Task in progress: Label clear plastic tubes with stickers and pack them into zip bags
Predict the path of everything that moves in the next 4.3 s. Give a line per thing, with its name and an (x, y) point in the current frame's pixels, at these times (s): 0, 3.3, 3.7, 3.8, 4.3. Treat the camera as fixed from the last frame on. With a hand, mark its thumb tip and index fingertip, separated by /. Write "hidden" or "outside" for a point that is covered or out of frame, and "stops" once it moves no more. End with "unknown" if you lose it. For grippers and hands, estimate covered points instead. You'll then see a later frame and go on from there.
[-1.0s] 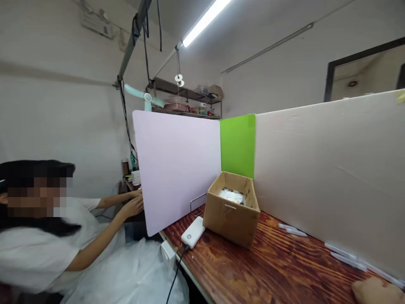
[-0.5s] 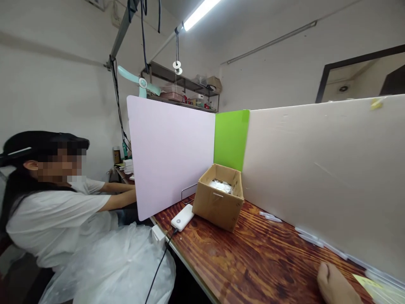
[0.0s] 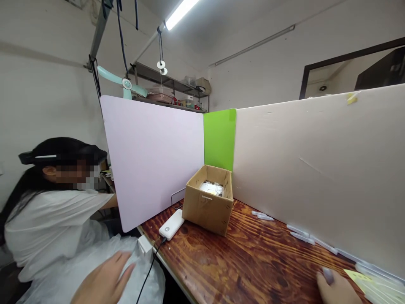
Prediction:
open cardboard box: (208, 200) (208, 200) outside outside hidden
white power bank: (172, 224) (177, 222) (188, 220) (188, 223) (188, 223)
translucent flip-cap plastic tube: (328, 275) hidden hidden outside hidden
left hand: (144, 252)/(148, 246) (177, 229)/(177, 220) (203, 234)/(198, 222) (229, 251)/(225, 235) outside

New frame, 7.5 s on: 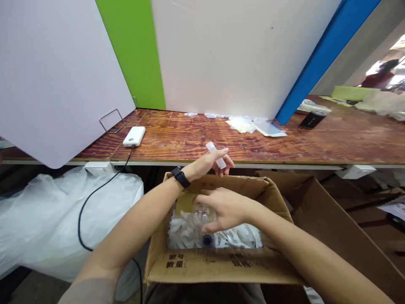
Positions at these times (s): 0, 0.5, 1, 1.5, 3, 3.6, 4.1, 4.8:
translucent flip-cap plastic tube: (216, 155) (214, 155) (212, 154) (218, 161) (219, 179) (232, 184) (233, 188) (227, 194)
clear bottle with blue cap: (205, 223) (217, 200) (239, 208) (253, 191) (272, 190) (268, 188) (274, 187) (275, 182)
white backing paper strips: hidden (195, 191) (214, 193) (230, 194) (236, 203) (241, 203) (226, 202) (231, 207)
right hand: (204, 233)/(196, 206) (232, 203)/(212, 173) (246, 175)/(226, 163) (271, 157)/(248, 147) (273, 147)/(248, 148) (267, 146)/(244, 149) (272, 144)/(248, 146) (279, 139)/(247, 145)

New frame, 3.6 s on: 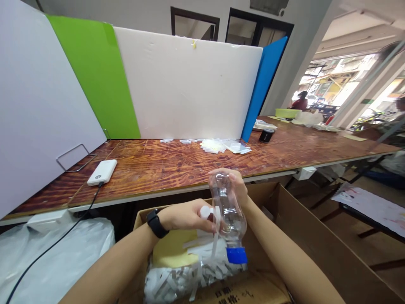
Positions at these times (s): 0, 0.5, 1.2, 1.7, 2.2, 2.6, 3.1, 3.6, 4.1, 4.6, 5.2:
translucent flip-cap plastic tube: (205, 213) (209, 216) (206, 222) (206, 226) (170, 169) (156, 170) (167, 172) (170, 174) (169, 170) (168, 169) (165, 170)
clear bottle with blue cap: (228, 216) (230, 213) (234, 206) hidden hidden hidden (151, 260) stops
white backing paper strips: (215, 232) (203, 234) (212, 235) hidden hidden hidden hidden hidden hidden hidden hidden
left hand: (223, 233)/(225, 232) (223, 225)/(209, 233) (216, 238)/(202, 233) (198, 229)/(200, 232) (178, 162)/(183, 189) (149, 156)/(177, 168) (161, 158)/(186, 169) (162, 160)/(183, 175) (171, 163)/(183, 168) (166, 159)/(180, 165) (166, 161)/(177, 161)
right hand: (227, 173)/(211, 176) (231, 170)/(214, 173) (236, 164)/(214, 172) unknown

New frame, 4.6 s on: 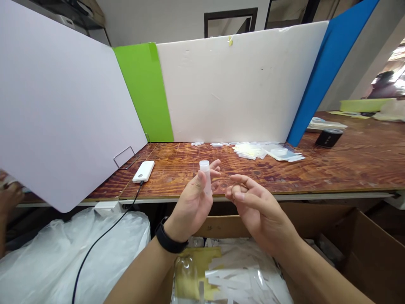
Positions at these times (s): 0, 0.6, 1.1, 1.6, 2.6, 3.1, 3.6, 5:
translucent flip-cap plastic tube: (206, 177) (202, 178) (211, 180) (225, 190) (232, 195) (237, 192) (239, 192) (42, 250)
left hand: (203, 166)/(220, 175) (202, 168)/(215, 169) (212, 178)/(221, 174) (230, 192)/(226, 201) (217, 195)/(223, 182) (220, 193)/(224, 185) (220, 194)/(226, 186) (10, 248)/(42, 230)
right hand: (235, 191)/(232, 175) (213, 204)/(210, 195) (221, 194)/(216, 200) (245, 189)/(237, 179) (248, 203)/(247, 190) (258, 192)/(249, 186) (262, 195)/(252, 190) unknown

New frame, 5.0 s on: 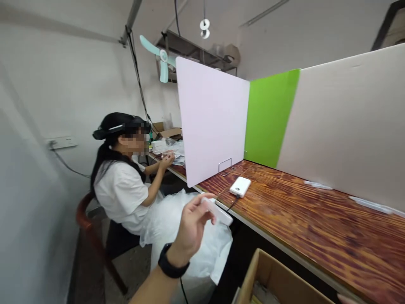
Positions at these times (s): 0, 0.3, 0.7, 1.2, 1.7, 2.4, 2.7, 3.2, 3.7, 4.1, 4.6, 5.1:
translucent flip-cap plastic tube: (217, 211) (168, 201) (169, 199) (160, 194) (156, 189) (159, 198) (158, 202) (192, 184) (333, 206) (398, 255) (387, 267) (396, 260)
left hand: (211, 200)/(214, 198) (164, 191)/(172, 191) (165, 187)/(173, 188) (158, 186)/(163, 193) (154, 186)/(158, 187) (155, 187)/(165, 195) (156, 197)/(164, 196) (193, 179)/(198, 190) (344, 192)/(342, 211) outside/(403, 268) (373, 235)/(378, 275) outside

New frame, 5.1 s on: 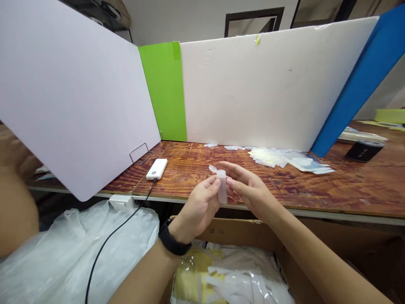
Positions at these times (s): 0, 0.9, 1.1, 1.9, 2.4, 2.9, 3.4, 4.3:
translucent flip-cap plastic tube: (222, 187) (224, 184) (223, 182) (231, 187) (233, 190) (226, 182) (222, 183) (227, 179)
left hand: (225, 177)/(234, 183) (228, 177)/(227, 177) (227, 177)/(227, 176) (230, 189)/(233, 178) (228, 190)/(234, 183) (232, 186)/(233, 182) (227, 179)/(226, 175) (227, 185)/(230, 183)
right hand: (226, 179)/(220, 164) (236, 180)/(235, 187) (234, 183)/(230, 193) (233, 191)/(224, 188) (231, 192)/(220, 188) (225, 193)/(218, 192) (225, 194)/(219, 183) (232, 184)/(228, 181)

